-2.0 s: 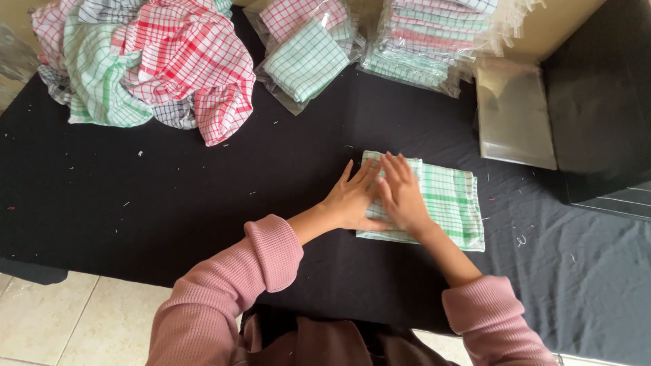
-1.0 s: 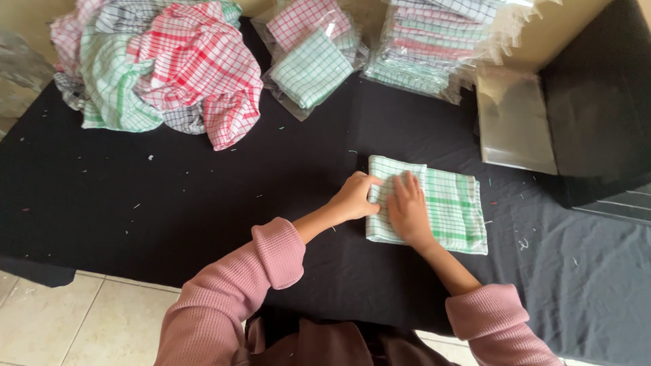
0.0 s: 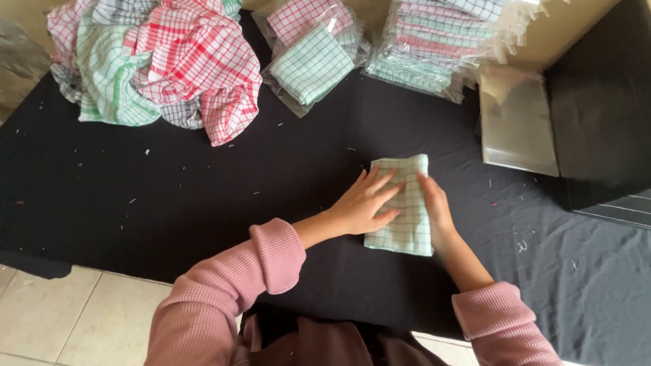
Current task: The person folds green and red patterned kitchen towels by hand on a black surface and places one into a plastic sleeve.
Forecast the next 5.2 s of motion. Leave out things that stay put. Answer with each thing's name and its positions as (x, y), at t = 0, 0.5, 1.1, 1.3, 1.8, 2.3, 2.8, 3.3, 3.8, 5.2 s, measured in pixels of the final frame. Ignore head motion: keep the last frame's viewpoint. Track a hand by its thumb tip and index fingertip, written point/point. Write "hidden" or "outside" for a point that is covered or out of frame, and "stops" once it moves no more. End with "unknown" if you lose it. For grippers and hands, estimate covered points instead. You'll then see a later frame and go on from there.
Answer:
clear plastic sleeve: (518, 120) (518, 120) (518, 120) (518, 120) (518, 120) (518, 120) (517, 118) (516, 114) (541, 113) (352, 164)
left hand: (398, 212)/(404, 185) (407, 219)/(404, 188) (412, 257)/(428, 233) (412, 259)/(431, 240) (407, 271)/(427, 246) (337, 167)/(328, 141) (332, 165)/(328, 141) (334, 165)/(329, 140) (334, 166)/(329, 141) (349, 163)/(347, 161)
right hand: (429, 169)/(416, 169) (421, 182)/(429, 163) (419, 173)/(427, 159) (397, 189)/(393, 186) (414, 160)/(411, 149) (480, 152)/(495, 140) (498, 151)/(501, 153) (523, 140)/(536, 144) (559, 144)/(548, 157) (343, 229)/(337, 231)

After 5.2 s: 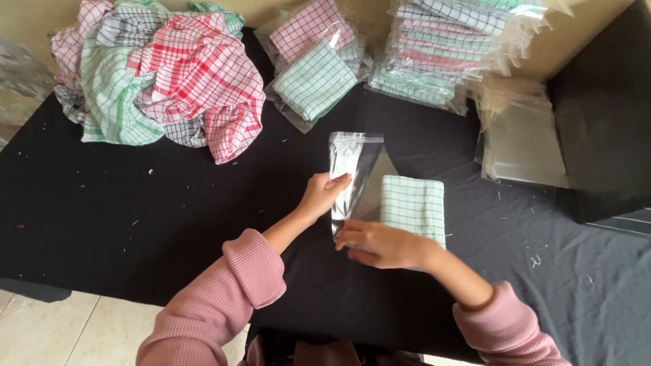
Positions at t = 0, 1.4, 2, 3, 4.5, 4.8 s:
green checked kitchen towel: (413, 217) (413, 217) (413, 217) (410, 220) (402, 230) (402, 233)
clear plastic sleeve: (358, 185) (377, 146) (340, 150) (308, 161) (342, 165) (349, 156)
left hand: (352, 179)/(350, 177) (294, 135)/(320, 145) (316, 150)/(272, 130) (336, 184)/(335, 182) (349, 208)/(368, 187) (359, 208)/(379, 188)
right hand: (349, 248)/(342, 250) (416, 153)/(409, 160) (392, 167)/(376, 163) (416, 206)/(432, 191) (401, 189)/(401, 177) (400, 190)/(398, 186)

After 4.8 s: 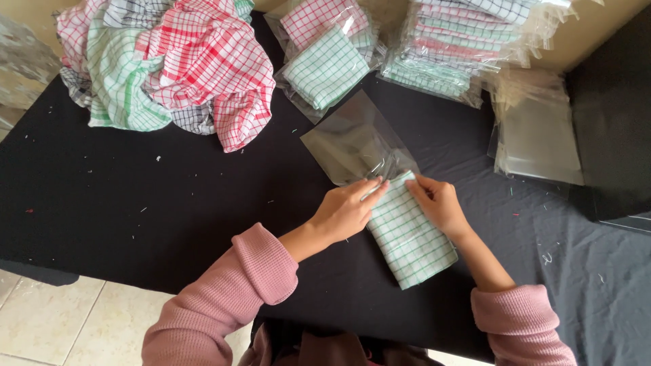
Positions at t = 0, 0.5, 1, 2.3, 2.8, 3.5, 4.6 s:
green checked kitchen towel: (411, 230) (409, 234) (402, 238) (392, 216) (379, 205) (387, 178) (352, 185)
clear plastic sleeve: (360, 150) (360, 143) (341, 163) (350, 133) (335, 135) (342, 151) (361, 186)
left hand: (367, 203)/(388, 184) (371, 204)/(394, 188) (365, 192)/(375, 188) (378, 184)/(321, 154) (362, 167)/(317, 153) (368, 169)/(326, 169) (407, 220)/(416, 255)
right hand: (409, 186)/(407, 181) (406, 188)/(416, 183) (391, 200)/(410, 191) (409, 178)/(429, 182) (402, 226)/(404, 200) (410, 185)/(407, 173) (415, 182)/(433, 176)

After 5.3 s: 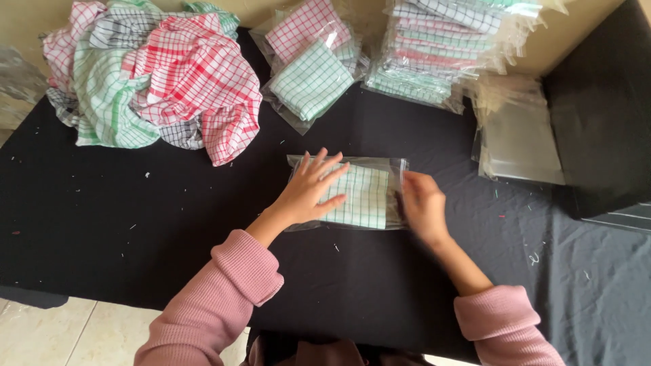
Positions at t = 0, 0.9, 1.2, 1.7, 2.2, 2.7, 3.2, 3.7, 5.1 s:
green checked kitchen towel: (346, 195) (343, 194) (356, 192) (346, 194) (345, 190) (321, 116) (316, 40) (317, 52) (317, 52)
clear plastic sleeve: (349, 193) (349, 195) (353, 191) (355, 192) (352, 189) (329, 115) (318, 37) (319, 49) (319, 49)
red checked kitchen towel: (206, 82) (206, 82) (206, 82) (206, 82) (206, 82) (206, 82) (206, 82) (210, 77) (341, 63)
left hand: (345, 199)/(349, 169) (315, 165)/(300, 159) (310, 156)/(302, 146) (324, 172)/(301, 153) (325, 172)/(309, 158) (288, 114)/(279, 99) (272, 73)/(261, 63) (225, 92)/(223, 94) (312, 7)/(321, 3)
right hand: (397, 187)/(397, 176) (384, 192)/(388, 189) (393, 192)/(394, 180) (415, 174)/(414, 167) (403, 199)/(390, 177) (448, 166)/(435, 155) (442, 166)/(428, 159) (436, 166)/(421, 162) (427, 169)/(420, 162)

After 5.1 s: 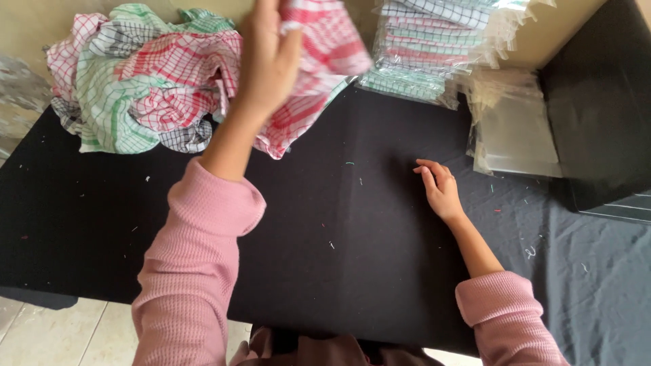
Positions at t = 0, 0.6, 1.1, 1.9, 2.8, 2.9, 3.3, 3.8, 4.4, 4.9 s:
red checked kitchen towel: (310, 71) (336, 172) (328, 160) (352, 155) (359, 160) (356, 162) (354, 179) (348, 195) (358, 196) (359, 197)
red checked kitchen towel: (183, 69) (183, 69) (203, 92) (197, 97) (192, 103) stops
left hand: (295, 13)/(302, 9) (333, 171)/(335, 155) (204, 139)/(205, 136) (197, 121)/(166, 109) (328, 206)/(327, 186) (330, 211)/(337, 202) (320, 259)/(321, 274) (304, 277)/(322, 288) (269, 212)/(280, 211) (278, 154)/(272, 152)
right hand: (424, 168)/(416, 162) (433, 175)/(412, 170) (418, 188)/(423, 181) (471, 167)/(471, 166) (482, 164)/(485, 165) (474, 162)/(475, 164) (416, 185)/(405, 174) (431, 154)/(429, 151) (453, 145)/(450, 126) (436, 159)/(435, 152)

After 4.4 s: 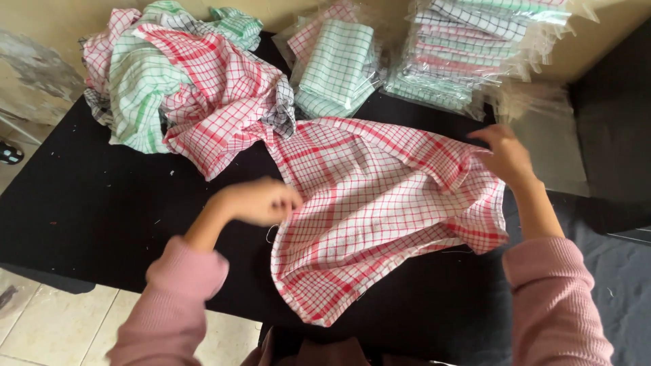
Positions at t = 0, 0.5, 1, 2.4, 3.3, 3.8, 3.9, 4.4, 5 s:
red checked kitchen towel: (376, 203) (378, 206) (374, 195) (398, 166) (394, 192) (396, 197) (394, 192) (392, 178) (393, 175)
left hand: (286, 214)/(297, 213) (297, 155)/(290, 153) (299, 107)/(294, 108) (300, 247)/(302, 240) (250, 255)/(259, 246) (261, 237)/(263, 227) (271, 197)/(275, 192) (286, 159)/(282, 150) (362, 193)/(367, 179)
right hand: (477, 157)/(475, 138) (458, 170)/(456, 162) (483, 160)/(478, 157) (466, 261)/(469, 239) (536, 309)/(517, 298) (549, 287)/(538, 284) (550, 265)/(540, 266) (525, 210)/(519, 209) (463, 219)/(454, 190)

